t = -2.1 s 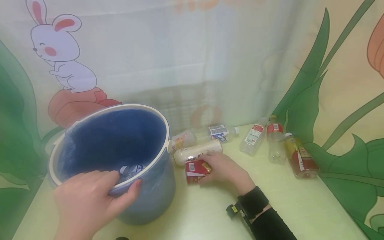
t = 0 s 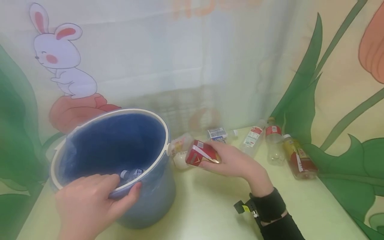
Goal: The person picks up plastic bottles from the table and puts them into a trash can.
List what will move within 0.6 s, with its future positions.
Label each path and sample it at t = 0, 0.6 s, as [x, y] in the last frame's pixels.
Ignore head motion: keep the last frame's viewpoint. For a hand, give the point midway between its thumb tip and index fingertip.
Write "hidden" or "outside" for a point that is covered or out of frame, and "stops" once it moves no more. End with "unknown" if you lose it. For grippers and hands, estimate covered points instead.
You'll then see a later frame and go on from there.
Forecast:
red and gold labeled bottle: [208, 155] [212, 134]
right hand: [197, 152] [199, 134]

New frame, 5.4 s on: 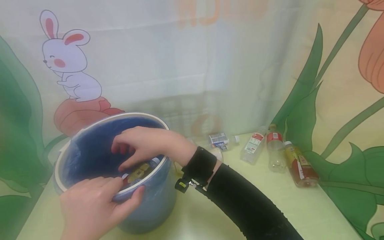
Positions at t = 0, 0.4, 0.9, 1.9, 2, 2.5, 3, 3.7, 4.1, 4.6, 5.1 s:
cream bottle with white cap: [217, 155] [217, 155] [217, 155] [217, 155] [217, 155] [193, 161] [193, 162] [194, 166] [195, 167] [197, 168] [199, 169]
right hand: [123, 156] [119, 137] [161, 119] [193, 150] [192, 151] [188, 155] [188, 156] [191, 160] [192, 163] [194, 164] [195, 166]

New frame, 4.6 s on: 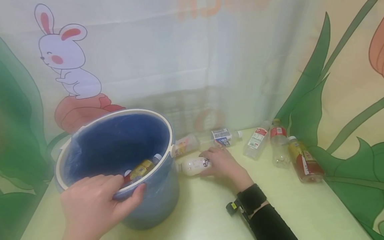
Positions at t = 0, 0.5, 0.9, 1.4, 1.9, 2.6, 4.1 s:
cream bottle with white cap: [199, 165] [201, 166] [202, 166] [202, 166] [202, 166] [205, 157] [192, 108]
right hand: [196, 161] [198, 162] [199, 162] [199, 163] [200, 163] [202, 155] [190, 114]

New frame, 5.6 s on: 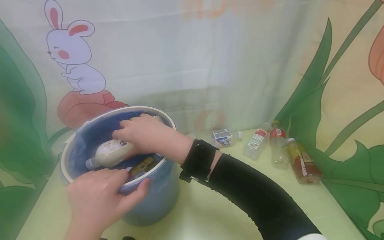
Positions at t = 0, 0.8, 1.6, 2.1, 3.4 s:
cream bottle with white cap: [117, 151] [124, 162] [128, 165] [146, 169] [146, 169]
right hand: [125, 145] [132, 159] [134, 160] [132, 160] [148, 127]

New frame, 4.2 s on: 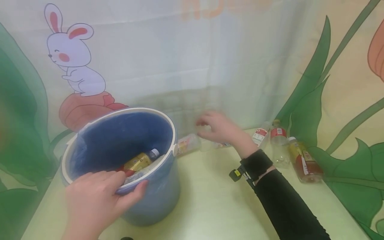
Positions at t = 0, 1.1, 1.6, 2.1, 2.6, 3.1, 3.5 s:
blue trash can with white rim: [124, 166] [117, 167] [116, 167] [119, 166] [120, 166] [128, 164] [135, 160]
white bottle with pink cap: [187, 144] [179, 149] [180, 152] [185, 145] [203, 134] [214, 133] [220, 128]
left hand: [135, 177] [116, 184] [117, 184] [122, 183] [123, 183] [130, 180] [138, 176]
right hand: [192, 128] [173, 147] [173, 151] [178, 144] [198, 135] [208, 133] [213, 128]

